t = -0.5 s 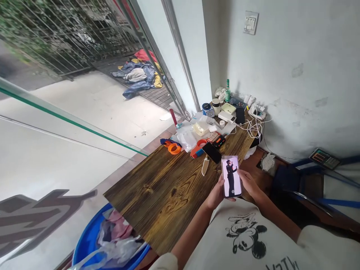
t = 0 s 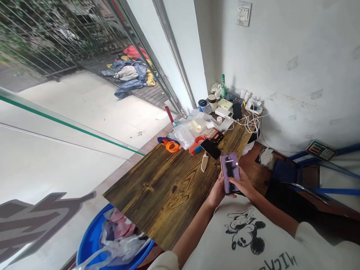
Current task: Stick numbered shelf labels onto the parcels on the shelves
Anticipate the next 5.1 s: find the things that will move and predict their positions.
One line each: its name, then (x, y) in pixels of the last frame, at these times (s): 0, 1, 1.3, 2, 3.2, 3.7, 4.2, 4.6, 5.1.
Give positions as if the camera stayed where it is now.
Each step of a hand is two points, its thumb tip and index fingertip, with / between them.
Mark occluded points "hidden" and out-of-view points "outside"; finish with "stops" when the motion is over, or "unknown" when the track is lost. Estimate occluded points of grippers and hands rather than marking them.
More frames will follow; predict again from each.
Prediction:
smartphone with light-edged case: (231, 173) (229, 172) (231, 173) (234, 173) hidden hidden (225, 146) (221, 150) (217, 152)
right hand: (229, 178)/(230, 170) (237, 185)/(239, 163) (240, 182)/(242, 160) (237, 177)/(236, 160) (226, 131)/(225, 132) (223, 127)/(212, 141) (222, 132)/(219, 136) (223, 144)/(217, 145) (225, 156)/(215, 151)

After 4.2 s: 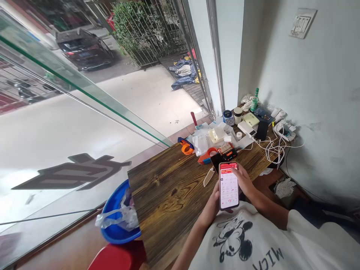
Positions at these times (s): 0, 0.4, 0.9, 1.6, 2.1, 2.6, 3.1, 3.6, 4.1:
smartphone with light-edged case: (228, 185) (222, 188) (218, 189) (217, 190) (221, 191) (218, 191) stops
left hand: (220, 192)/(224, 176) (216, 199)/(219, 178) (215, 212)/(212, 178) (214, 211)/(211, 178) (213, 217)/(215, 180) (213, 216)/(215, 181) stops
right hand: (231, 167)/(227, 167) (227, 182)/(222, 178) (224, 200)/(217, 185) (220, 202)/(215, 188) (228, 180)/(221, 179) (230, 204)/(228, 180) (227, 210)/(216, 192) (232, 197)/(223, 180) (220, 220)/(212, 200)

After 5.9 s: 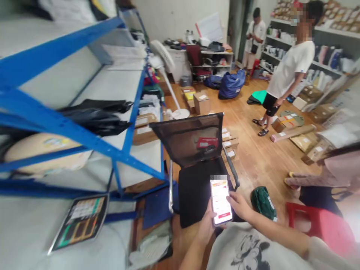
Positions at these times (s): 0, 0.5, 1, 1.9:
smartphone with light-edged case: (221, 200) (270, 165) (267, 137) (247, 79)
left hand: (217, 212)/(214, 192) (267, 169)/(263, 157) (264, 139)/(261, 135) (245, 77)/(243, 81)
right hand: (225, 196)/(224, 201) (278, 161)/(268, 165) (272, 134)/(266, 136) (249, 75)/(245, 79)

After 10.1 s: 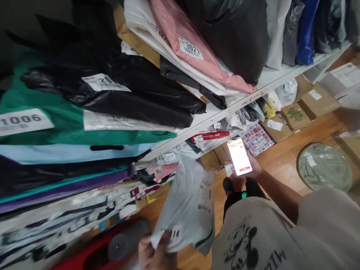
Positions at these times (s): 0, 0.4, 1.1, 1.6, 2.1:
smartphone with light-edged case: (240, 157) (248, 171) (262, 179) (260, 183) (251, 171)
pale grey mailer bag labelled 3014: (188, 206) (203, 189) (192, 206) (190, 212) (201, 197)
left hand: (170, 231)/(159, 242) (168, 228)/(151, 227) outside outside outside/(129, 268)
right hand: (243, 150)/(231, 158) (255, 167)/(239, 173) (279, 191)/(247, 184) (279, 190)/(245, 185) (258, 169)/(240, 173)

